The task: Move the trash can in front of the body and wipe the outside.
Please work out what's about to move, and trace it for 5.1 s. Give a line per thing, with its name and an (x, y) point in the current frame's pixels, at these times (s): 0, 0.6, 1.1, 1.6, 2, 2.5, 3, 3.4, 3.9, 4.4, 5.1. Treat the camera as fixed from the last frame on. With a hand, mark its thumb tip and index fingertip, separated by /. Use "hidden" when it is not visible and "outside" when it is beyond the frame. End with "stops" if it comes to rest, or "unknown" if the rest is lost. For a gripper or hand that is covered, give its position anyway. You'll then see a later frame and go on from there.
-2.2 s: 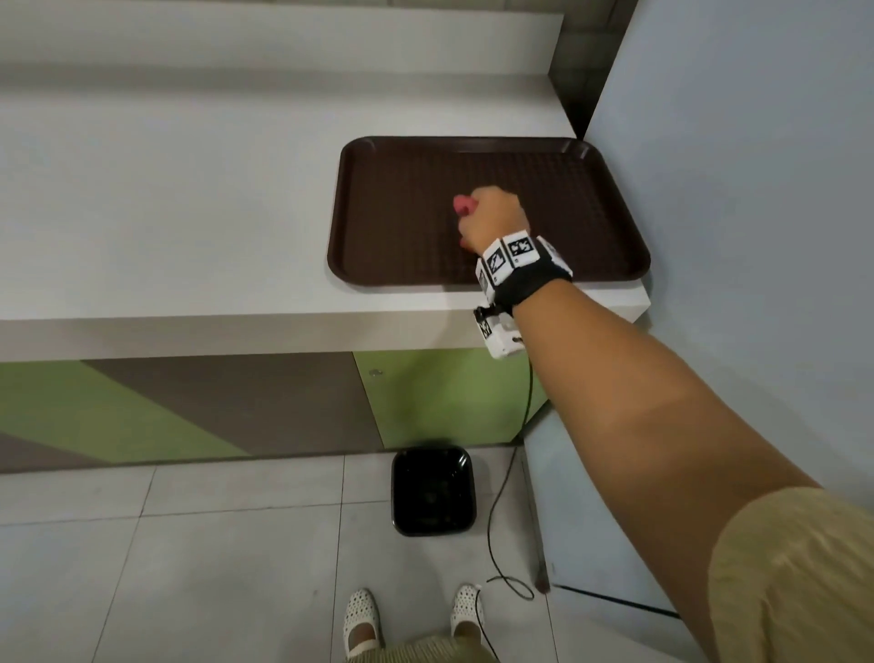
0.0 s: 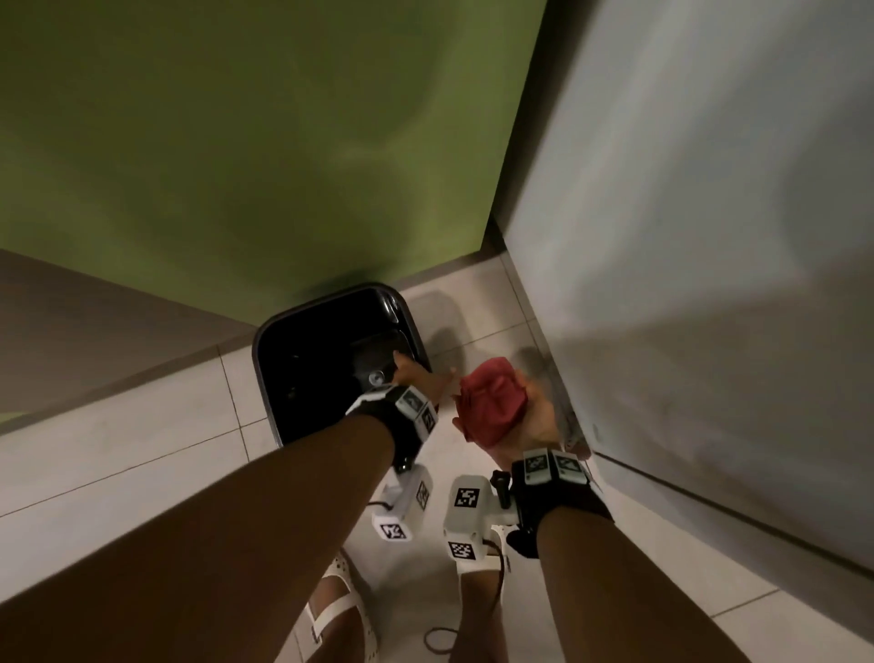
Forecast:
red rag: (492, 401) (482, 426) (425, 366) (435, 354) (343, 363) (358, 368) (440, 348) (348, 386) (421, 381) (393, 384) (447, 365)
black plastic trash can: (341, 366) (307, 380) (339, 394) (334, 405) (326, 402) (317, 405) (322, 403) (335, 407) (325, 409) (321, 411) (315, 412)
left hand: (450, 371)/(399, 356) (387, 369)/(372, 356) (353, 379)/(368, 380) (326, 370)/(346, 387) (314, 368)/(330, 368) (313, 376)/(324, 379) (304, 376)/(318, 377) stops
right hand: (511, 373)/(479, 374) (500, 403)/(482, 400) (415, 372)/(426, 353) (415, 357)/(444, 339) (324, 372)/(339, 343) (327, 395)/(327, 350) (417, 363)/(427, 328) (305, 412)/(317, 372) (392, 407)/(400, 371) (357, 401)/(371, 361) (423, 376)/(445, 346)

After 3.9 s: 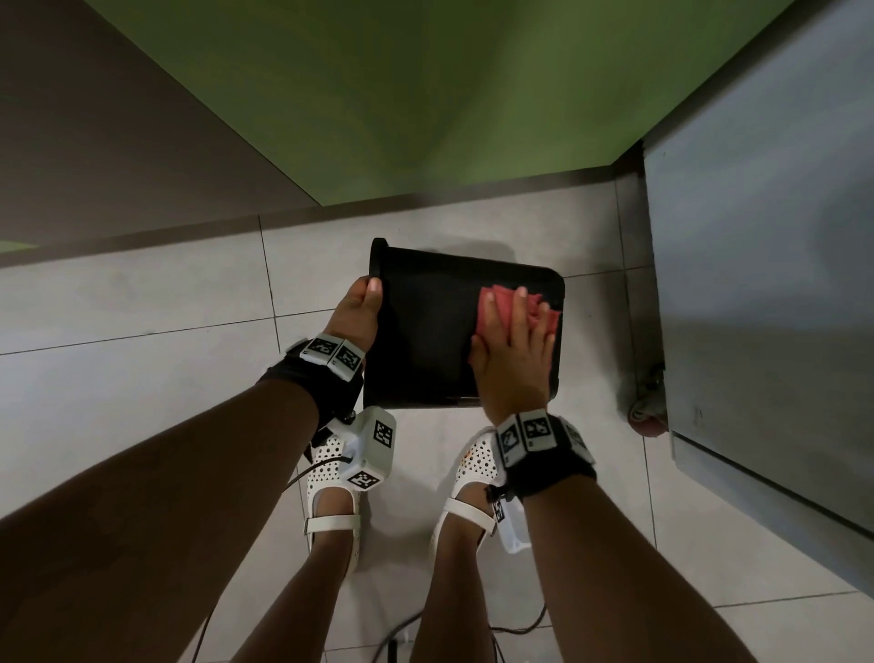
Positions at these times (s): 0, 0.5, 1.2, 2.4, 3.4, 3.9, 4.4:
red rag: (516, 313) (483, 309) (552, 300) (522, 348) (556, 309) (426, 355) (550, 357)
left hand: (375, 275)/(393, 282) (376, 273)/(392, 280) (373, 274)/(391, 281) (371, 272)/(386, 273) (367, 276)/(377, 290) (369, 274)/(382, 285) (371, 275)/(382, 282)
right hand: (475, 336)/(491, 295) (436, 320)/(462, 274) (520, 307)/(553, 276) (468, 346)/(504, 316) (535, 308)/(572, 289) (378, 387)/(387, 342) (519, 363)/(549, 334)

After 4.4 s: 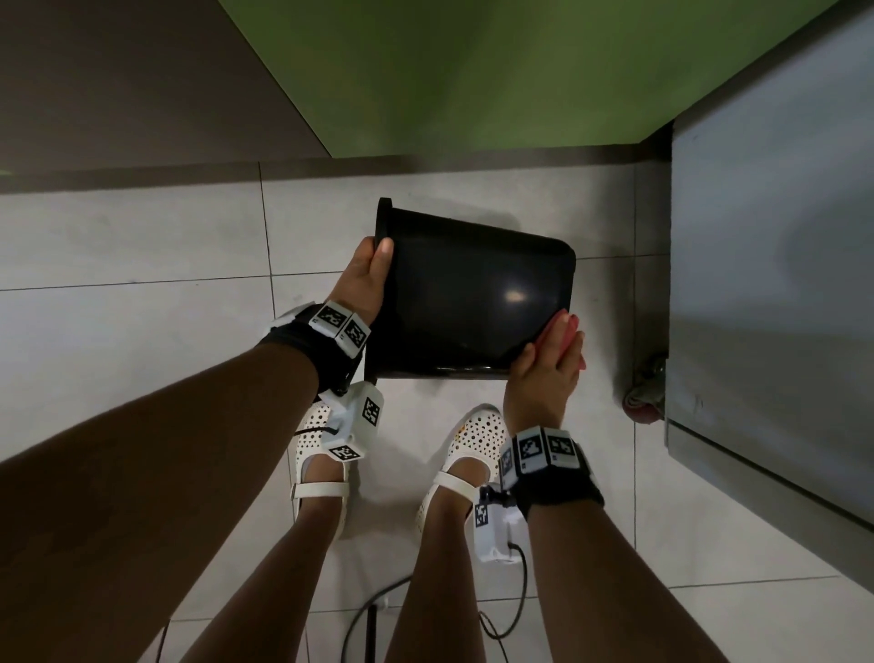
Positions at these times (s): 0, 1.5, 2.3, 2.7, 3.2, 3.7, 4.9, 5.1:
red rag: (563, 336) (458, 265) (459, 250) (551, 276) (560, 276) (534, 252) (568, 275) (536, 262)
black plastic trash can: (470, 294) (475, 272) (486, 269) (491, 271) (489, 263) (475, 249) stops
left hand: (387, 234)/(394, 244) (384, 211)/(405, 248) (391, 172)/(412, 215) (411, 156)/(412, 203) (388, 243)/(414, 262) (381, 211)/(399, 235) stops
right hand: (531, 339)/(563, 313) (410, 286)/(422, 241) (403, 275)/(418, 225) (514, 291)/(542, 251) (530, 277)/(568, 252) (491, 257)/(521, 218) (523, 272)/(567, 248) (474, 264)/(512, 221)

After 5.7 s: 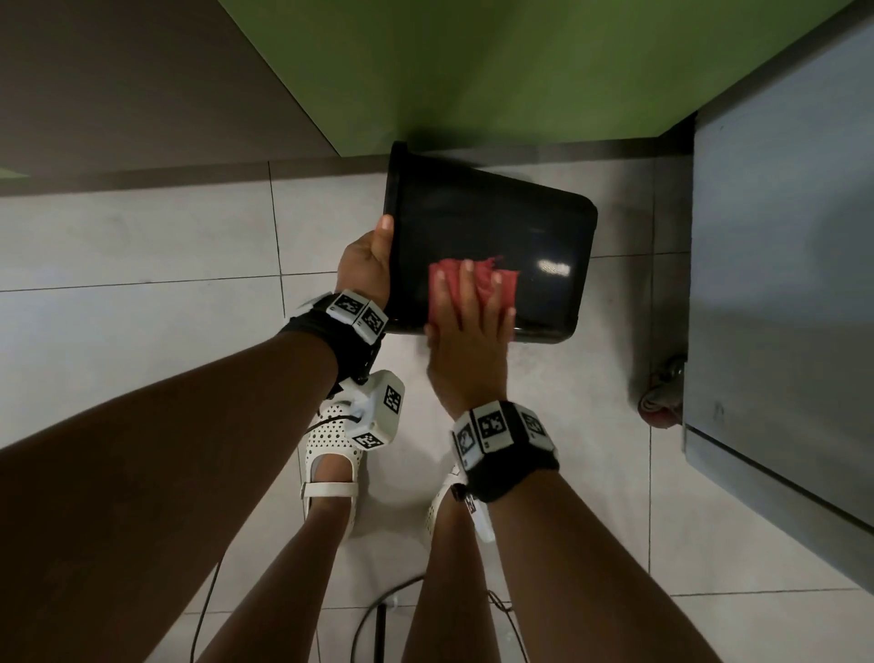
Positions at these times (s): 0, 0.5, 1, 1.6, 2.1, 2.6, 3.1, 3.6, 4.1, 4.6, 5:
red rag: (472, 290) (585, 306) (478, 251) (583, 300) (462, 240) (583, 253) (503, 240) (432, 302) (500, 318) (538, 277) (503, 242)
black plastic trash can: (488, 249) (488, 247) (484, 249) (482, 248) (481, 247) (479, 245) (479, 247) (480, 247) (476, 253) (478, 270) (473, 314)
left hand: (387, 210)/(405, 253) (390, 210)/(411, 239) (388, 215)/(402, 248) (385, 215)/(403, 250) (387, 217)/(404, 248) (383, 217)/(403, 249) (384, 213)/(405, 240) (383, 213)/(403, 251) (410, 352)/(404, 339) (418, 289)/(430, 286) (391, 241)/(417, 272)
right hand: (432, 325)/(441, 278) (554, 306)/(591, 282) (433, 273)/(444, 227) (551, 302)/(597, 284) (417, 266)/(422, 219) (544, 259)/(574, 222) (462, 261)/(476, 210) (427, 349)/(385, 313) (505, 305)/(515, 281) (564, 275)/(580, 244) (490, 275)/(507, 226)

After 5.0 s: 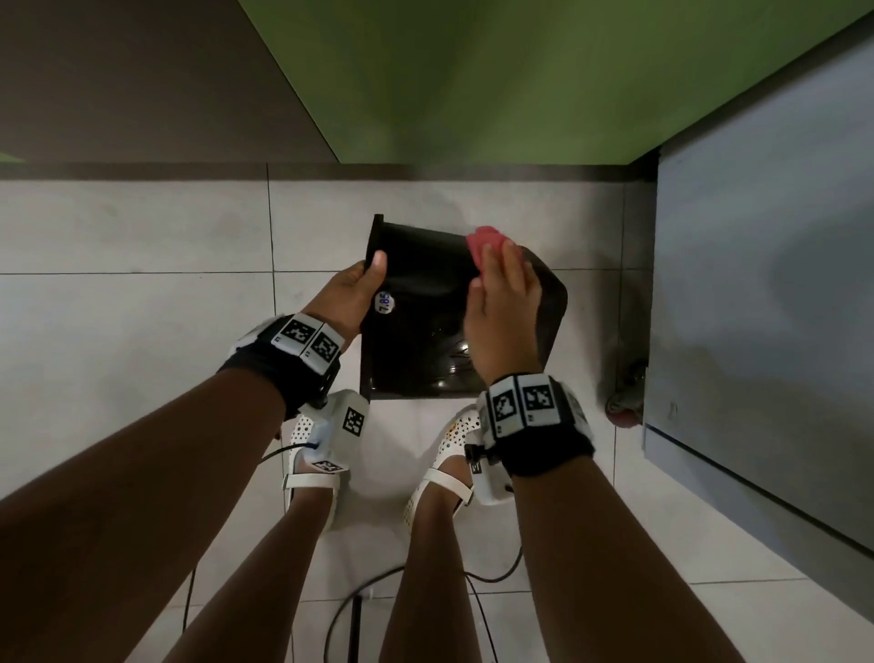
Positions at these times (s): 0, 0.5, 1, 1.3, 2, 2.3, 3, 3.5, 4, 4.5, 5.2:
red rag: (489, 250) (413, 288) (538, 298) (536, 287) (452, 261) (456, 265) (519, 298) (476, 281) (541, 293) (420, 254) (541, 291)
black plastic trash can: (460, 313) (454, 350) (450, 337) (449, 313) (472, 305) (472, 305) (454, 291) stops
left hand: (389, 244)/(410, 274) (390, 252)/(404, 287) (390, 242)/(402, 273) (391, 205)/(396, 253) (397, 257)/(412, 269) (391, 260)/(401, 274) (370, 239)/(381, 250) (370, 243)/(380, 258) (369, 241)/(379, 256) (378, 239)/(390, 253) (369, 242)/(373, 262)
right hand: (477, 279)/(494, 236) (380, 351)/(393, 287) (500, 344)/(524, 287) (508, 309)/(544, 262) (425, 285)/(441, 240) (437, 314)/(440, 253) (472, 334)/(497, 283) (439, 323)/(452, 270) (496, 325)/(533, 279) (376, 295)/(383, 236) (502, 318)/(543, 276)

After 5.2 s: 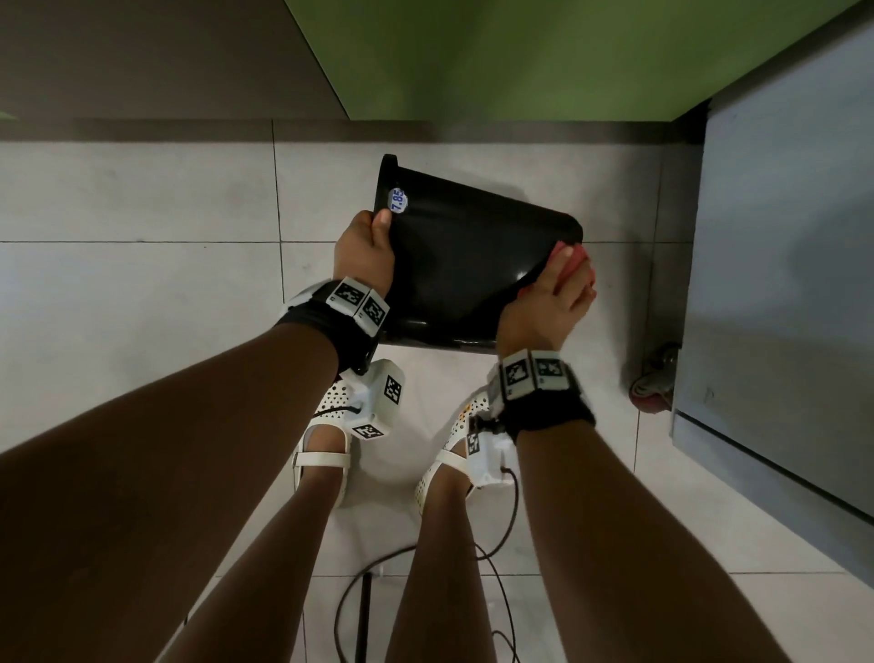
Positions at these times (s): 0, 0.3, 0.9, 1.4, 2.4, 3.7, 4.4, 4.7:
red rag: (569, 262) (448, 278) (562, 296) (574, 271) (550, 314) (472, 199) (502, 231) (466, 218)
black plastic trash can: (474, 261) (474, 266) (472, 264) (475, 257) (467, 241) (475, 252) stops
left hand: (381, 206)/(385, 228) (381, 210)/(387, 231) (382, 215)/(389, 236) (390, 343)/(397, 318) (392, 245)/(408, 233) (375, 183)/(382, 203) (371, 182)/(379, 195) (371, 184)/(378, 208)
right hand: (525, 292)/(572, 246) (418, 336)/(408, 268) (531, 318)/(570, 272) (532, 282)/(559, 255) (549, 328)/(571, 276) (440, 224)/(448, 174) (456, 251)/(480, 206) (436, 251)/(442, 203)

